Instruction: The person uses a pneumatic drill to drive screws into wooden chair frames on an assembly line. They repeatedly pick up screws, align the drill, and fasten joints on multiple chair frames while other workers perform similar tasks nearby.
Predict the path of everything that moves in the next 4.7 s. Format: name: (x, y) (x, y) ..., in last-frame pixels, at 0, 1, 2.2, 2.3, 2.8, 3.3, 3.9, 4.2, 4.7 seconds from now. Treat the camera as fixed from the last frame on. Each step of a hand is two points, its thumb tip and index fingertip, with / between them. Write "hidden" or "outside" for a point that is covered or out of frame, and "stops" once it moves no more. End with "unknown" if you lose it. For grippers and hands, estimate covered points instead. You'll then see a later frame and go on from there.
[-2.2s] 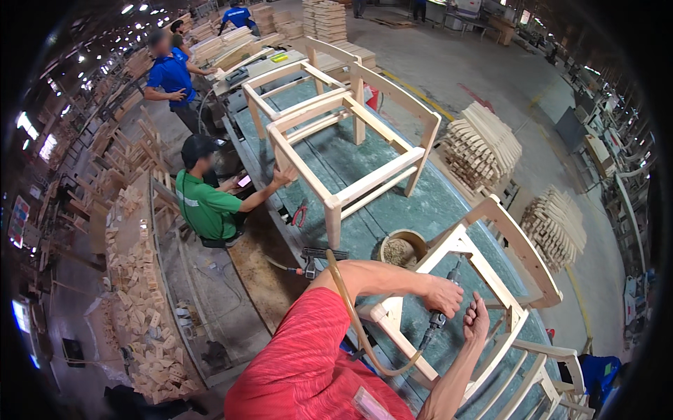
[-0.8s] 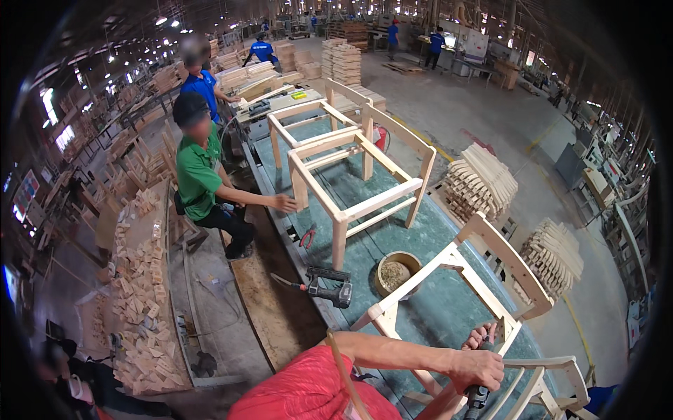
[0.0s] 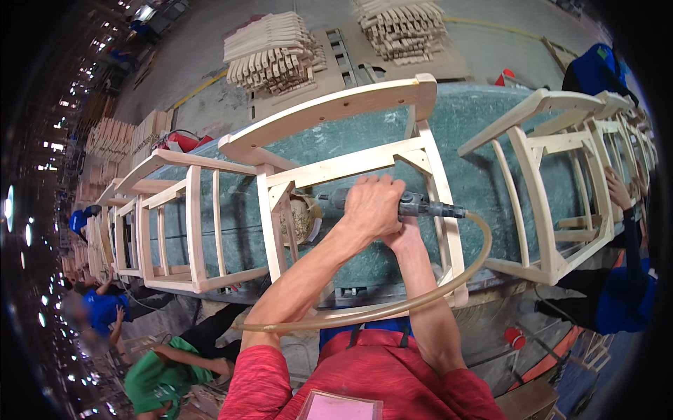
grey pneumatic drill with air hose: (381, 203) (351, 199) (352, 194) (335, 190) (275, 357) (253, 361) (211, 323) (261, 248) (288, 234)
handful of brass screws: hidden (384, 218) (388, 222) (382, 232) (347, 263) (335, 279) (373, 294) (403, 273) (379, 223)
left hand: (396, 218)/(395, 197) (358, 209)/(356, 189) (361, 203)/(359, 186) (358, 204)/(356, 184) (249, 365)/(235, 336) (223, 367)/(215, 339) (218, 334)/(202, 285) (263, 231)/(273, 219) (297, 213)/(300, 216)
right hand: (400, 189)/(387, 186) (386, 199)/(381, 198) (394, 200)/(385, 204) (391, 212)/(382, 214) (372, 235)/(356, 240) (350, 251)/(337, 253) (370, 274)/(358, 271) (408, 256)/(394, 247) (385, 199)/(372, 191)

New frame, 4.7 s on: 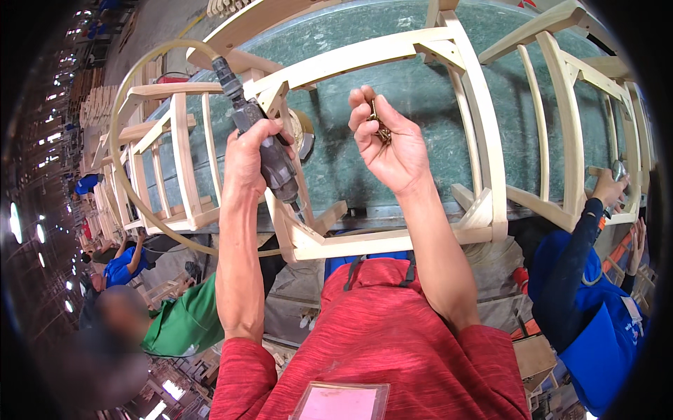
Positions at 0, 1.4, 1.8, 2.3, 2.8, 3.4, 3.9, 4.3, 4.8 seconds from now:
grey pneumatic drill with air hose: (267, 150) (287, 149) (285, 149) (286, 146) (285, 145) (291, 157) (292, 147) (300, 143) (309, 163)
handful of brass screws: (381, 128) hidden hidden hidden hidden (351, 163) (357, 162) (373, 144) (394, 119)
left hand: (275, 123)/(282, 127) (251, 118)/(306, 133) (243, 116)/(304, 135) (244, 110)/(303, 131) (242, 107)/(301, 126) (263, 118)/(306, 130) (254, 113)/(317, 130) (316, 140)/(326, 140) (329, 155)/(330, 155)
right hand: (388, 98)/(370, 88) (323, 239)/(325, 239) (320, 236)/(327, 239) (319, 233)/(328, 235) (317, 231)/(328, 232) (334, 158)/(326, 159) (351, 137)/(342, 145) (382, 122)/(367, 133) (403, 101)/(384, 106)

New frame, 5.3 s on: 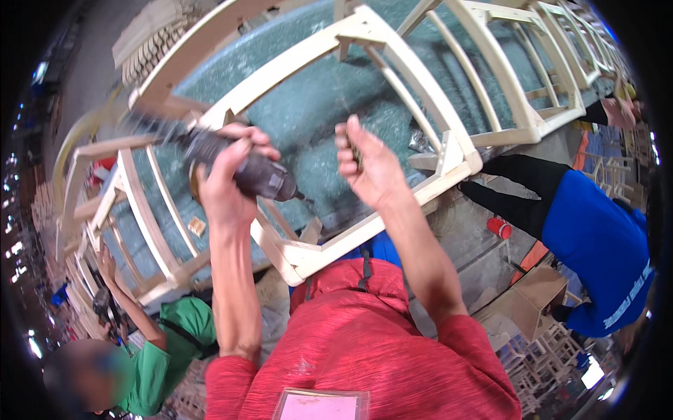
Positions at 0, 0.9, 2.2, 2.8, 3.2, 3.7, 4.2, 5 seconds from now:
grey pneumatic drill with air hose: (244, 168) (250, 369) (354, 168) (353, 179) (351, 180) (380, 158) (224, 334) (255, 349)
handful of brass screws: (355, 153) (330, 208) (421, 111) (414, 109) (409, 107) (407, 109) (313, 200) (300, 223)
left hand: (238, 149)/(245, 133) (261, 369)/(219, 322) (375, 184)/(362, 182) (366, 197)/(354, 193) (365, 194)/(352, 190) (390, 171)/(369, 161) (253, 356)/(186, 322) (282, 397)/(220, 349)
right hand: (354, 119)/(340, 133) (342, 171)/(316, 177) (431, 86)/(415, 79) (431, 87)/(420, 86) (422, 85)/(409, 83) (410, 79)/(401, 74) (291, 166)/(291, 178) (284, 188)/(285, 204)

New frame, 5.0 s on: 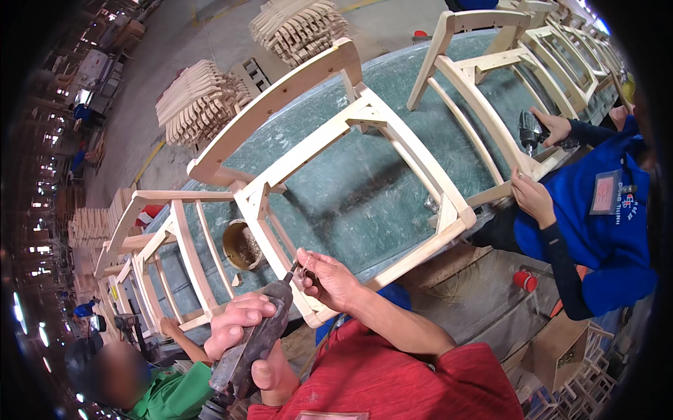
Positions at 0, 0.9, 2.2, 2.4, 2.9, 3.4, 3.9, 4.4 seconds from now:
grey pneumatic drill with air hose: (253, 336) (222, 377) outside outside outside (254, 404) (255, 401) (259, 413)
handful of brass screws: (311, 277) (307, 296) hidden hidden hidden (328, 312) (342, 307) hidden
left hand: (264, 373)/(233, 331) (249, 393)/(215, 371) outside outside outside outside/(233, 410) (280, 401)/(247, 387) (282, 411)/(249, 399)
right hand: (300, 251)/(301, 263) (293, 278)/(291, 291) (204, 360)/(210, 367) (224, 357)/(229, 363) (319, 308)/(317, 317) (317, 298)/(314, 307) (329, 291)/(327, 300) (320, 301)/(317, 308)

